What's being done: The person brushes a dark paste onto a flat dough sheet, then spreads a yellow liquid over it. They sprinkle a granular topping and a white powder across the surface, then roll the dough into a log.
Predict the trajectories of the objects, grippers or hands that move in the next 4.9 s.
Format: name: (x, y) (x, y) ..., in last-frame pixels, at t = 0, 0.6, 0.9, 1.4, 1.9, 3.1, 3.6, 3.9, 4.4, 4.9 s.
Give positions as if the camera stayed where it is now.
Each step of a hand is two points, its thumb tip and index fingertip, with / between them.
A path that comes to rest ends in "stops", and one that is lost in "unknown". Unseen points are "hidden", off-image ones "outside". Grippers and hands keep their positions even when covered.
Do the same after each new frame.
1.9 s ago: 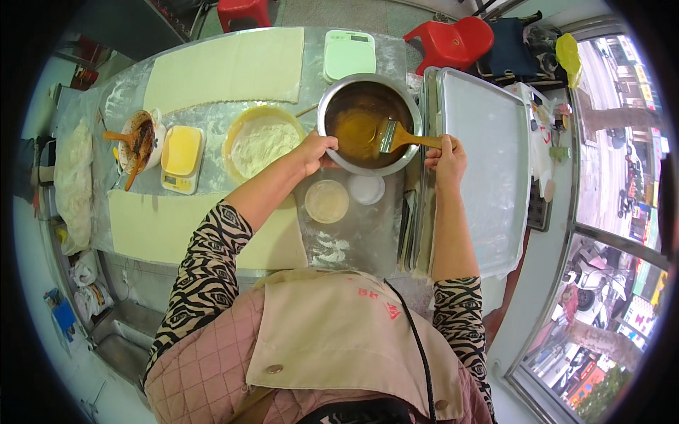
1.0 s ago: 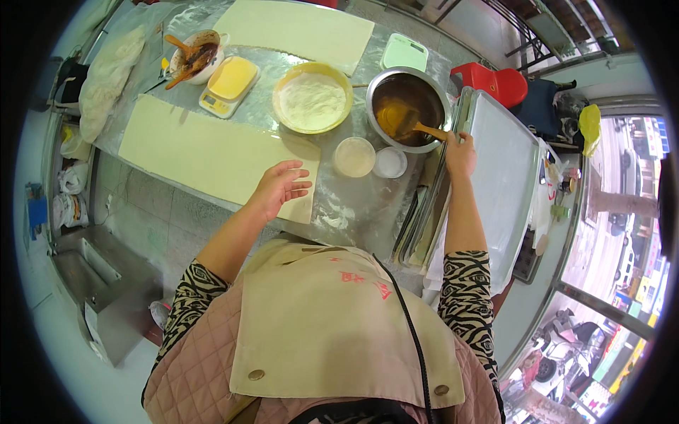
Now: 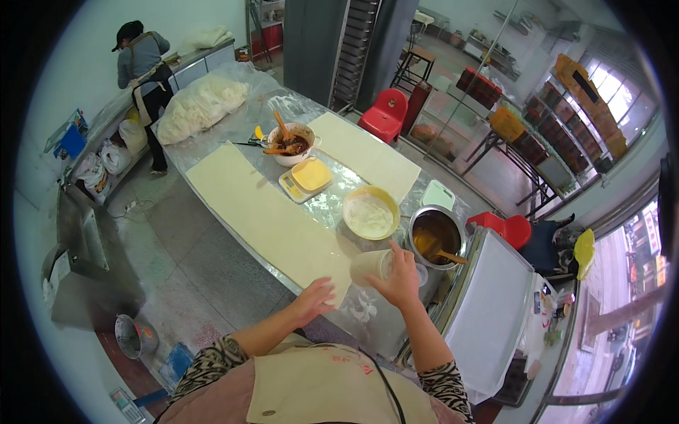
clear plastic jar of granular topping: (372, 268) (318, 261) (288, 269) (300, 275) (337, 308) (265, 258) (246, 228) (235, 225) (234, 224) (221, 225)
clear plastic jar lid: (389, 265) (328, 254) (283, 264) (299, 274) (365, 304) (389, 304) stops
left hand: (327, 285)/(332, 280) (308, 241)/(328, 253) (301, 248)/(317, 268) (303, 252)/(323, 270) (319, 277)/(339, 294) (249, 233)/(269, 245) (232, 206)/(250, 219) (219, 206)/(239, 216) (217, 208)/(237, 217) (208, 210)/(227, 216)
right hand: (370, 278)/(392, 243) (312, 259)/(335, 232) (276, 290)/(270, 248) (301, 304)/(293, 261) (358, 320)/(373, 269) (276, 258)/(279, 246) (322, 231)/(327, 228) (355, 255)/(358, 248) (330, 255)/(329, 249) (348, 237)/(347, 227)

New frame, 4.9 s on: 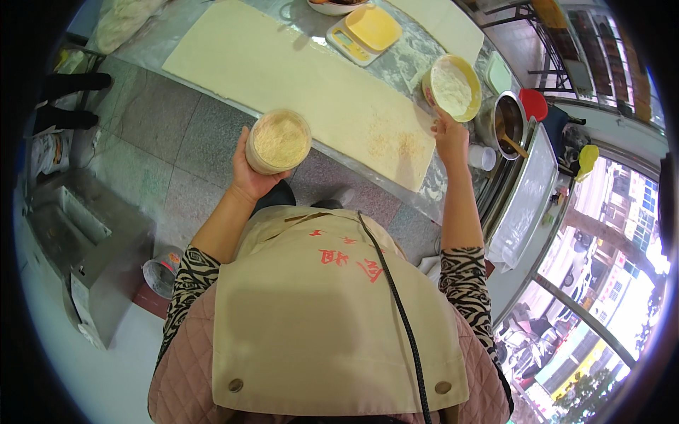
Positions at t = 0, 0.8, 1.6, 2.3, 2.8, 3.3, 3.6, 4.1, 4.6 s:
clear plastic jar of granular topping: (278, 142) (290, 147) (337, 149) (305, 148) (293, 149) (319, 150) (345, 158) (328, 142) (289, 145)
left hand: (244, 127)/(279, 123) (255, 129)/(289, 131) (308, 122)/(334, 134) (270, 131)/(303, 135) (258, 135)/(290, 138) (294, 125)/(319, 134) (317, 130)/(341, 143) (296, 123)/(324, 130) (254, 134)/(284, 132)
right hand: (443, 128)/(438, 113) (449, 132)/(445, 118) (406, 135)/(403, 123) (413, 97)/(407, 87) (420, 102)/(410, 92) (335, 161)/(330, 148) (388, 156)/(385, 146) (424, 162)/(420, 155) (395, 155)/(385, 139)

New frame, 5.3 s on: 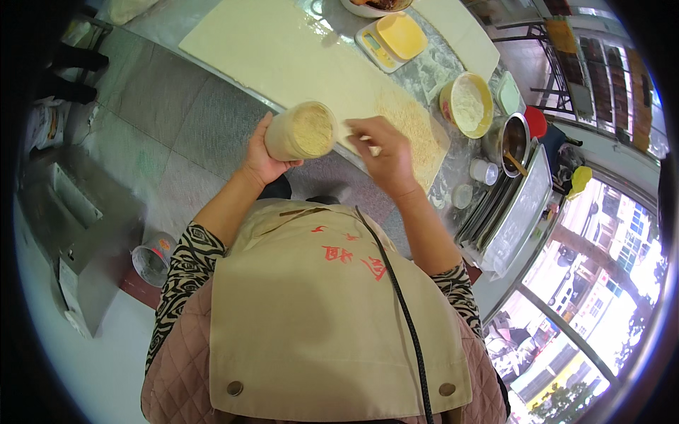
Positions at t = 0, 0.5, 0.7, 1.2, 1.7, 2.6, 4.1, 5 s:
clear plastic jar of granular topping: (301, 132) (323, 131) (315, 132) (291, 135) (267, 116) (288, 100) (222, 100) (205, 96)
left hand: (267, 114)/(294, 121) (294, 108)/(319, 119) (282, 110)/(310, 119) (251, 126)/(286, 122) (230, 103)/(265, 102) (263, 73)/(288, 87) (188, 93)/(218, 89) (177, 88)/(204, 84)
right hand: (355, 142)/(352, 125) (374, 126)/(372, 119) (410, 112)/(410, 105) (433, 108)/(426, 101) (378, 94)/(366, 83) (305, 89)/(302, 78) (317, 29)/(303, 14) outside

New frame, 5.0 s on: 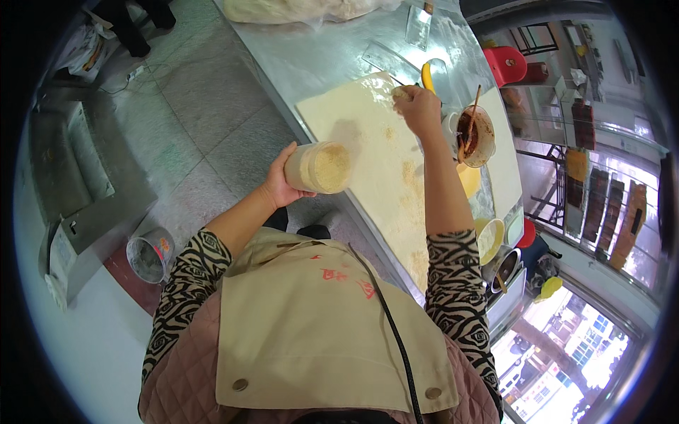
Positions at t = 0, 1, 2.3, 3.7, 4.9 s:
clear plastic jar of granular topping: (318, 167) (298, 176) (317, 165) (288, 175) (315, 171)
left hand: (291, 141)/(318, 153) (269, 152)/(299, 159) (292, 141)/(319, 150) (257, 156)/(286, 160) (291, 145)/(316, 157)
right hand: (396, 99)/(398, 93) (421, 132)/(415, 123) (323, 175)/(321, 165) (342, 114)/(332, 103) (320, 176)/(318, 165)

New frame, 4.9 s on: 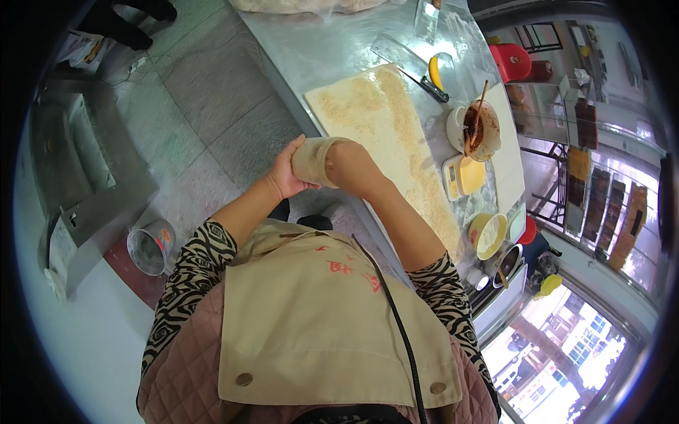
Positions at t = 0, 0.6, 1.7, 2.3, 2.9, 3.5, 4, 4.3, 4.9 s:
clear plastic jar of granular topping: (320, 161) (309, 158) (282, 154) (292, 148) (284, 145) (323, 146) (361, 184) (378, 198) (373, 189)
left hand: (297, 135)/(322, 147) (280, 136)/(307, 147) (251, 136)/(281, 139) (263, 125)/(294, 132) (259, 124)/(289, 130) (304, 118)/(330, 131) (347, 155)/(363, 171) (377, 172)/(386, 188) (360, 162)/(374, 177)
right hand: (327, 166)/(325, 155) (410, 151)/(404, 138) (375, 116)/(364, 93) (380, 169)/(373, 148) (367, 160)/(372, 135) (392, 156)/(403, 143) (408, 207)/(406, 204) (392, 213)/(392, 209) (443, 236)/(442, 225)

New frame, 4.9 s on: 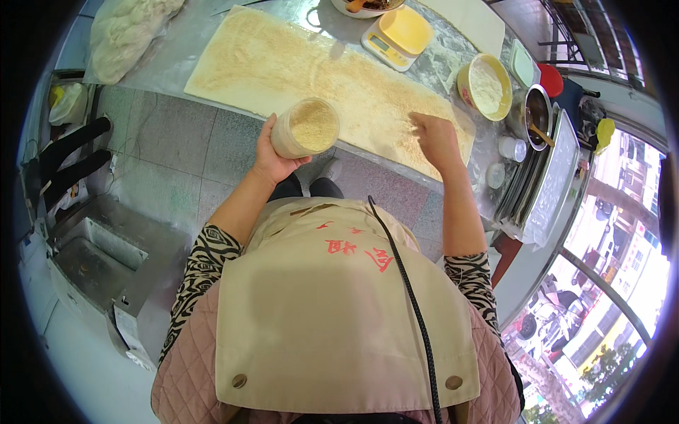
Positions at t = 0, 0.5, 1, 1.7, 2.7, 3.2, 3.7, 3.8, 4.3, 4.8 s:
clear plastic jar of granular topping: (304, 128) (291, 138) (286, 137) (335, 141) (333, 137) (319, 145) (294, 151) (293, 150) (305, 145) (263, 159)
left hand: (270, 115)/(299, 117) (256, 127)/(285, 124) (255, 126)/(283, 123) (306, 116)/(333, 124) (305, 115)/(332, 121) (287, 125)/(315, 128) (257, 138)/(288, 136) (256, 139)/(286, 136) (272, 128)/(301, 127) (229, 155)/(255, 146)
right hand: (421, 129)/(413, 116) (438, 129)/(431, 116) (444, 140)/(441, 126) (368, 141)/(367, 131) (473, 137)/(472, 132) (465, 125)/(461, 115) (461, 120)/(459, 108) (450, 113)/(446, 101) (307, 154)/(302, 147) (262, 90)/(262, 81)

